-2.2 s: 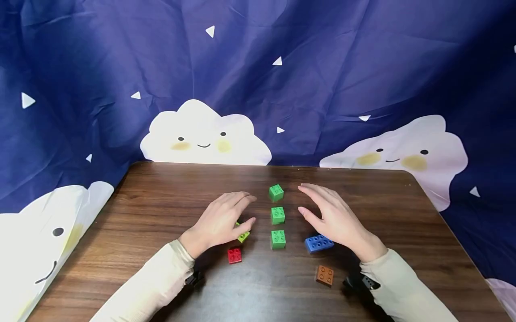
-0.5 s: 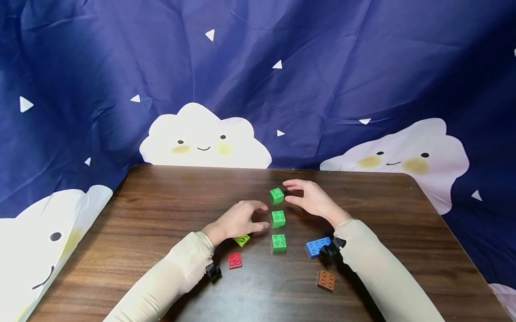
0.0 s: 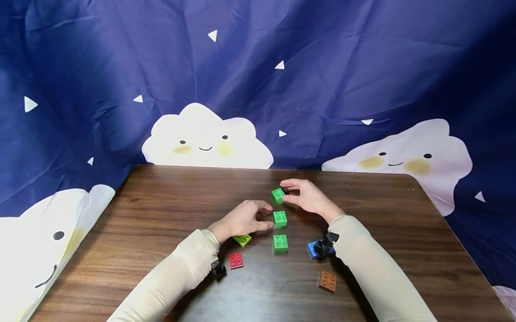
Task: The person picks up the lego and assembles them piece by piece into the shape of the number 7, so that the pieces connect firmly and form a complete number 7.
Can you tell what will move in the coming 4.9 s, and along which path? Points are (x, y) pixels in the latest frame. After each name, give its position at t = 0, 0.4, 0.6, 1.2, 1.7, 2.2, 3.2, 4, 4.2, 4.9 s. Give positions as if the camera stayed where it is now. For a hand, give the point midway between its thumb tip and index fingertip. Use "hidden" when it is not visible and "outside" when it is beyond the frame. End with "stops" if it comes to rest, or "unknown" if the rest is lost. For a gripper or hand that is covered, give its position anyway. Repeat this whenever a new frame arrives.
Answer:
green square lego brick: (278, 196) (277, 196) (278, 196) (282, 196) (284, 201) (282, 205) (279, 208) stops
right hand: (287, 190) (286, 192) (286, 193) (291, 191) (294, 196) (292, 201) (287, 206) stops

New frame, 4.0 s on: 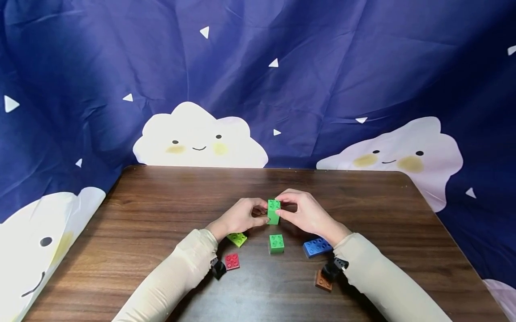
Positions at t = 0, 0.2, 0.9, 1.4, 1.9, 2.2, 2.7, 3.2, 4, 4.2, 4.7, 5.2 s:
green square lego brick: (277, 243) (277, 243) (277, 243) (277, 243) (277, 243) (277, 243) (275, 239) (266, 227) (272, 202) stops
left hand: (275, 215) (275, 216) (272, 215) (267, 224) (274, 240) (279, 244) (277, 239) (269, 226) (273, 202) (276, 200) (279, 201) (279, 203)

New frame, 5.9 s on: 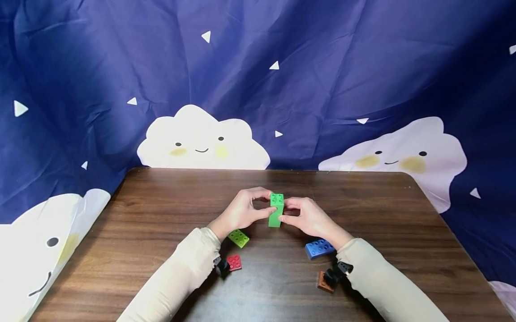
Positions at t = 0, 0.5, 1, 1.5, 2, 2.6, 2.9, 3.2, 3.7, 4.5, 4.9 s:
lime green long lego brick: (239, 238) (239, 238) (239, 238) (239, 238) (239, 238) (235, 235) (236, 237) (234, 235) (232, 232) (234, 211) (245, 202)
left hand: (282, 205) (282, 205) (280, 205) (257, 207) (242, 219) (237, 232) (236, 234) (235, 233) (231, 233) (235, 212) (243, 204)

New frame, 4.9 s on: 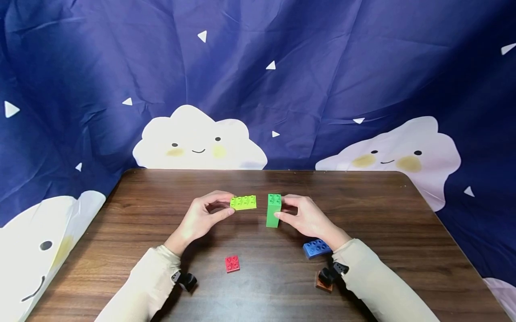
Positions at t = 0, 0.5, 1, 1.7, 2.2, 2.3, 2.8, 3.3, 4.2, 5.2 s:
lime green long lego brick: (244, 202) (254, 196) (263, 196) (268, 197) stops
left hand: (240, 205) (250, 198) (260, 196) (266, 198) (267, 198) (267, 198) (267, 199) (267, 198) (256, 200) (243, 229)
right hand: (280, 210) (280, 209) (279, 209) (280, 209) (283, 195) stops

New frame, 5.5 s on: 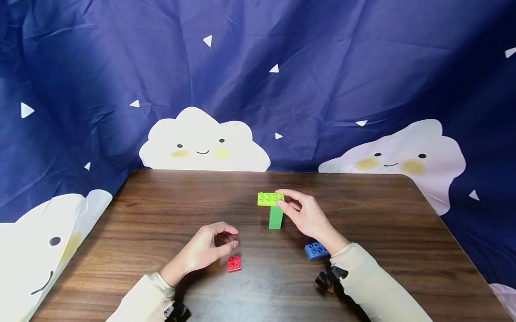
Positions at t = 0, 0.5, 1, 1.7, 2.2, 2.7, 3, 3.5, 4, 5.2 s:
red square lego brick: (234, 264) (234, 264) (234, 263) (234, 262) (233, 255) (238, 234) (240, 222) (246, 205) (252, 198) (251, 197)
left hand: (243, 240) (240, 256) (239, 263) (236, 264) (237, 256) (241, 236) (243, 224) (249, 205) (255, 199) (263, 200)

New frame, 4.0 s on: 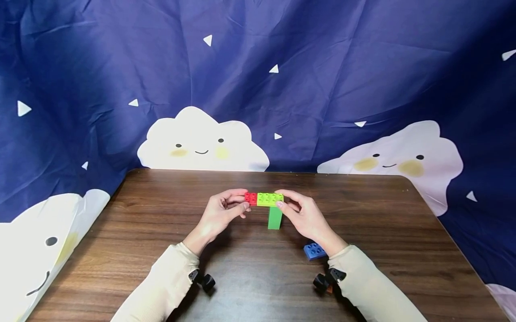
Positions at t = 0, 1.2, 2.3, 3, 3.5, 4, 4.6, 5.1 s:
left hand: (254, 199) (262, 200) (265, 202) stops
right hand: (282, 199) (281, 199) (282, 199) (282, 198) (306, 207) (325, 222) (329, 240) (326, 246)

